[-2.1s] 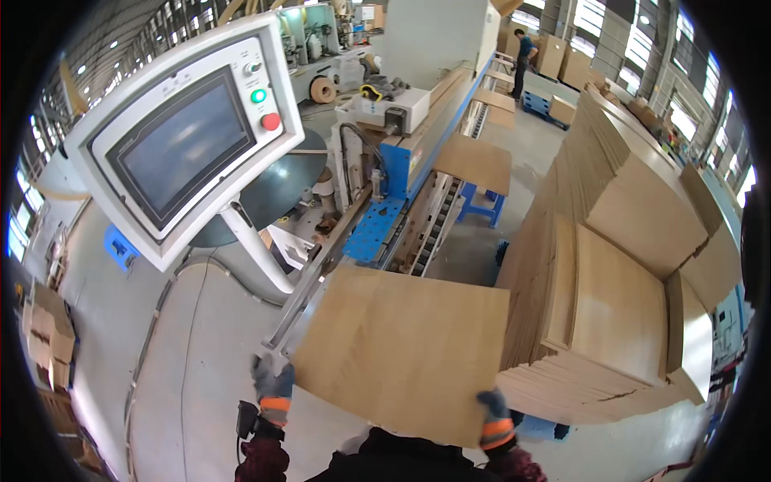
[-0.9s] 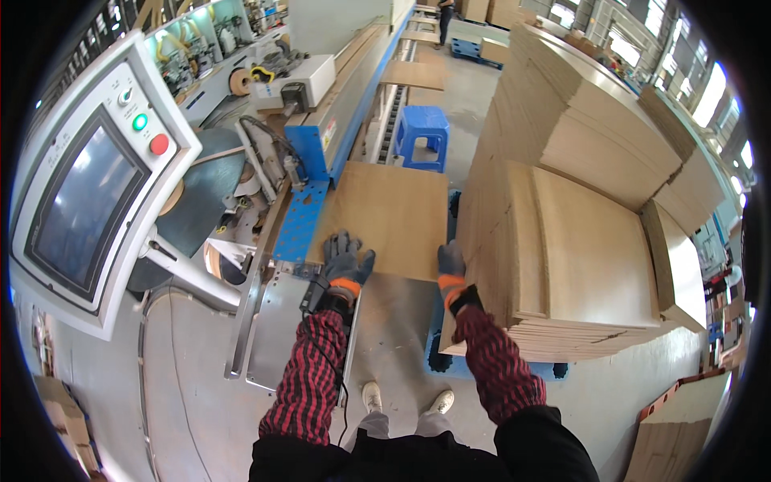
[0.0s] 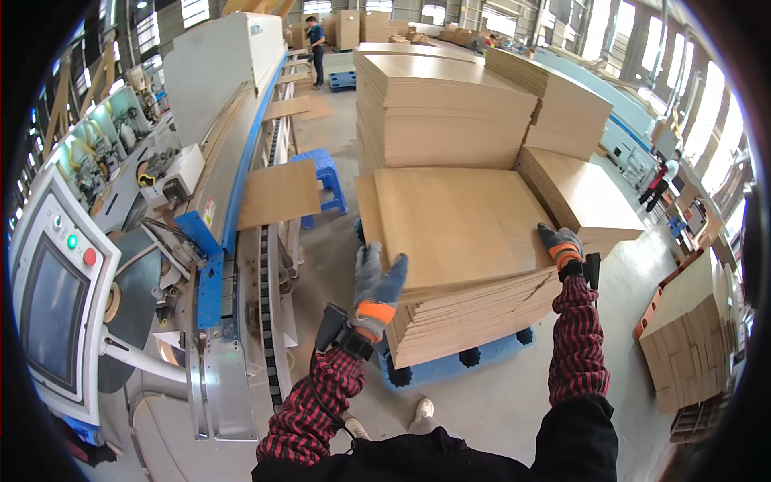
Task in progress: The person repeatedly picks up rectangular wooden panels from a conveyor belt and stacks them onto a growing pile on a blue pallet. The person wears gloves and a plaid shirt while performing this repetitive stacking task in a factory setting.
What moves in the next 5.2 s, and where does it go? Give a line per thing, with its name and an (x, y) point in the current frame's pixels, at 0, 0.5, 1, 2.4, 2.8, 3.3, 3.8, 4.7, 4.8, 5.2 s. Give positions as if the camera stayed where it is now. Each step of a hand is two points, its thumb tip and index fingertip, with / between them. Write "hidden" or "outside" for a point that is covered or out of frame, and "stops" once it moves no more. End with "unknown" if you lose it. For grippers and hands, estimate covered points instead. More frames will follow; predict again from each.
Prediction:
wooden panel: (460, 225) (443, 268) (277, 379) (282, 106) stops
wooden panel: hidden (479, 193) (479, 193) (379, 280) (275, 392) (237, 373) (240, 314) (274, 240) stops
wooden panel: hidden hidden hidden (448, 230) (448, 230) (448, 230) (448, 230) (448, 230) (447, 234) (418, 291)
left hand: (403, 259)/(376, 247) (342, 284)/(338, 275) (245, 438)/(241, 437) (308, 371)/(316, 355) (245, 460)/(252, 449) (290, 434)/(260, 423) (286, 370)/(250, 365) (296, 290)/(317, 284) (359, 294)/(368, 297) (326, 357)/(350, 359)
right hand: (541, 229)/(555, 237) (554, 318)/(549, 311) (403, 384)/(395, 375) (399, 362)/(396, 343) (423, 377)/(412, 371) (346, 370)/(341, 369) (334, 317)/(329, 317) (367, 350)/(366, 342) (430, 354)/(425, 345) (523, 291)/(519, 279)

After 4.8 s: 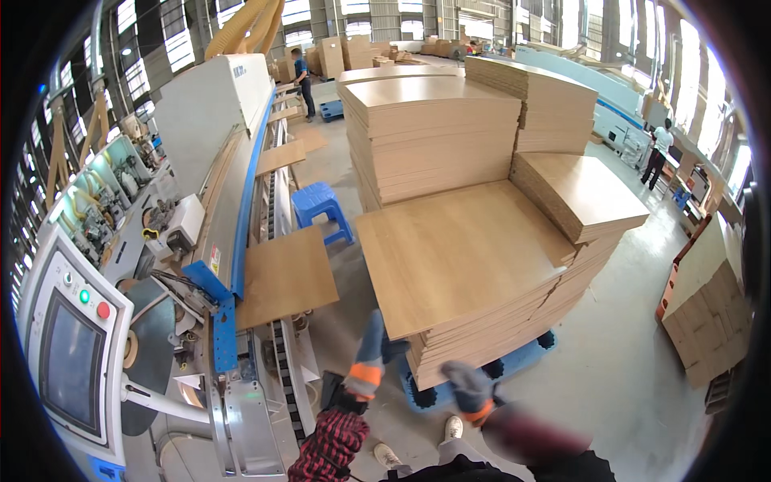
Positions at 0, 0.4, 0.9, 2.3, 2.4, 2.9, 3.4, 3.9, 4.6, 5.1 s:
wooden panel: (455, 253) (434, 313) (322, 428) (295, 297) (295, 287) (275, 142) stops
wooden panel: (532, 70) (532, 70) (532, 70) (532, 70) (532, 70) (532, 70) (520, 75) (539, 83) (576, 197) (554, 200)
left hand: (376, 324)/(386, 326) (350, 389)/(374, 388) outside (288, 330)/(271, 324) (280, 331)/(270, 323) (398, 107)/(395, 104) (509, 70)/(495, 73) (532, 76)/(517, 77) (548, 252)/(542, 259) (491, 238)/(494, 234)
right hand: (452, 373)/(447, 366) (538, 298)/(532, 287) (384, 412)/(382, 408) (334, 343)/(341, 317) (430, 318)/(432, 294) (626, 94)/(631, 104) (577, 86)/(585, 92) (599, 95)/(599, 103) (643, 215)/(642, 206) (641, 230)/(636, 233)

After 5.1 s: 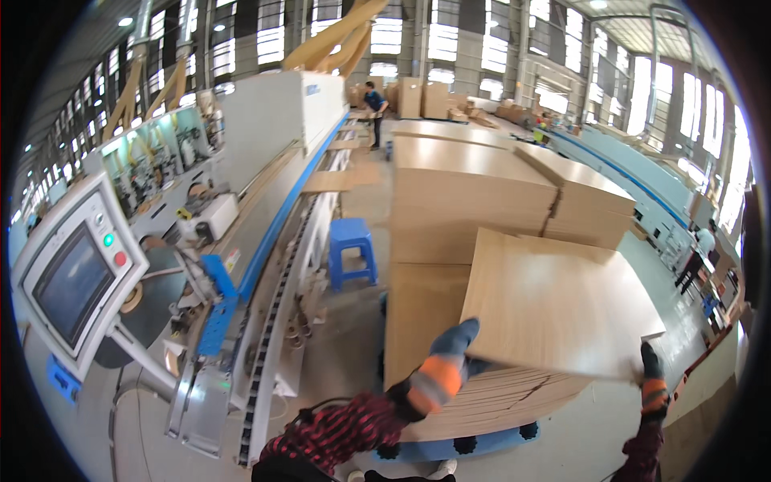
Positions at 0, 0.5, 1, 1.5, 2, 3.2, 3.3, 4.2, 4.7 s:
wooden panel: (557, 301) (296, 413) (267, 376) (287, 316) (334, 172) stops
wooden panel: hidden (584, 291) (584, 291) (584, 291) (584, 291) (286, 417) (264, 418) (286, 320) (302, 225)
left hand: (474, 325)/(482, 321) (213, 445)/(222, 442) (227, 426)/(226, 420) (376, 371)/(383, 366) (508, 317)/(506, 329) (223, 459)/(230, 467) (213, 455)/(205, 454) (277, 393)/(278, 386) (491, 331)/(494, 338)
right hand: (645, 347)/(639, 348) (396, 439)/(394, 435) (325, 410)/(323, 408) (316, 351)/(322, 345) (637, 335)/(652, 328) (394, 441)/(393, 433) (360, 446)/(363, 437) (314, 360)/(322, 349) (654, 314)/(670, 314)

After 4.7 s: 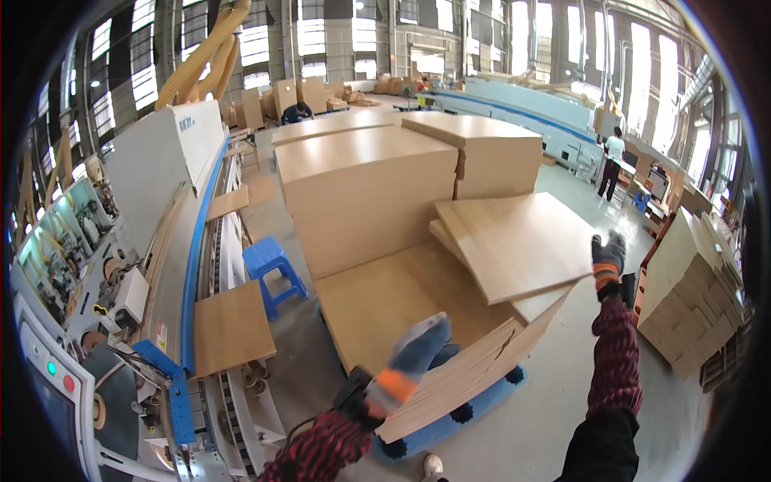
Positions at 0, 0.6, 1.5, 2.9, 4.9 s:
wooden panel: (520, 241) (501, 272) (252, 467) (224, 208) (224, 208)
wooden panel: hidden (551, 217) (551, 217) (508, 254) (240, 379)
left hand: (440, 321)/(444, 323) (441, 346)/(436, 321) outside (514, 299)/(503, 315) (254, 444)/(244, 439)
right hand: (597, 237)/(613, 232) (601, 275)/(599, 271) (340, 473)/(338, 468) (594, 241)/(600, 251) (281, 400)/(283, 386)

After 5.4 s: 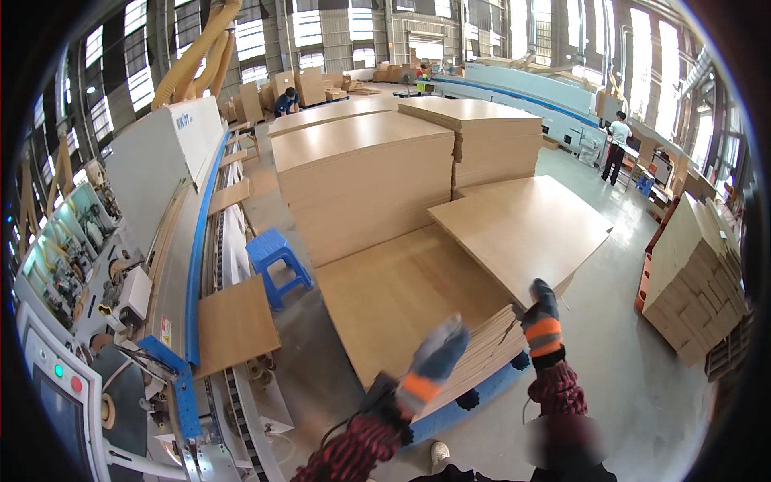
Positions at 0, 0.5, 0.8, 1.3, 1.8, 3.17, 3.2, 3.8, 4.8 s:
wooden panel: (524, 231) (465, 333) (336, 445) (230, 476) (232, 409) (208, 250) stops
wooden panel: (355, 137) (355, 137) (355, 137) (355, 137) (355, 137) (350, 141) (348, 142) (328, 159) (206, 465)
stack of wooden panels: hidden hidden hidden hidden hidden (356, 179) (354, 181) (344, 196) (335, 195)
left hand: (457, 331)/(459, 321) (381, 388)/(386, 375) outside outside (273, 452)/(251, 438) (271, 192)/(267, 168) (268, 197)/(265, 169) (240, 197)/(244, 195) outside
right hand: (543, 279)/(533, 279) (554, 340)/(537, 330) (471, 384)/(453, 359) (325, 449)/(318, 436) (306, 386)/(304, 382) (441, 139)/(455, 157) (441, 142)/(456, 160) (452, 161)/(459, 170) (322, 441)/(322, 434)

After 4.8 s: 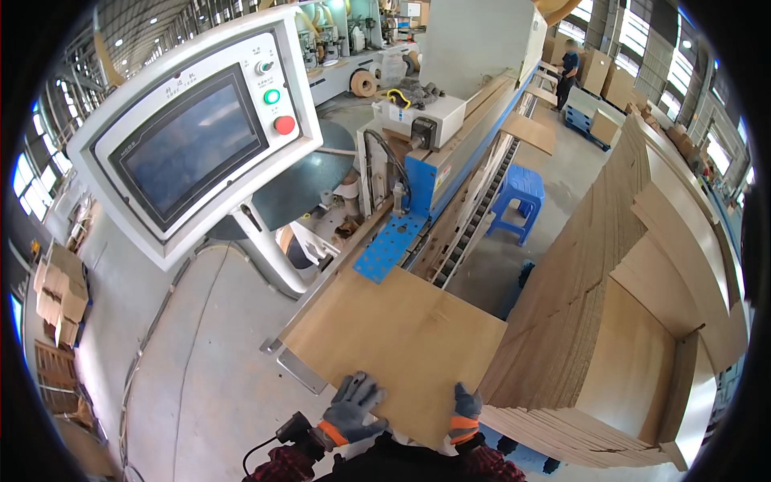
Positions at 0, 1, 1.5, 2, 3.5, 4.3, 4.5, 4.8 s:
wooden panel: (395, 343) (526, 247) (556, 197) stops
wooden panel: (687, 247) (693, 220) (682, 215) (656, 297) (482, 275) (565, 207) stops
wooden panel: hidden hidden hidden (730, 242) (730, 242) (710, 226) (715, 232) (690, 310)
left hand: (382, 417)/(374, 388) (453, 290)/(447, 251) (480, 271)/(471, 248) (583, 247)/(599, 247) (435, 302)/(423, 278) (532, 257)/(529, 242) (574, 203)/(584, 216) (577, 247)/(586, 245)
right hand: (457, 385)/(460, 378) (728, 294)/(734, 305) (710, 302)/(709, 306) (610, 420)/(609, 404) (574, 345)/(595, 330) (706, 293)/(703, 296) (692, 290)/(689, 281) (598, 420)/(591, 404)

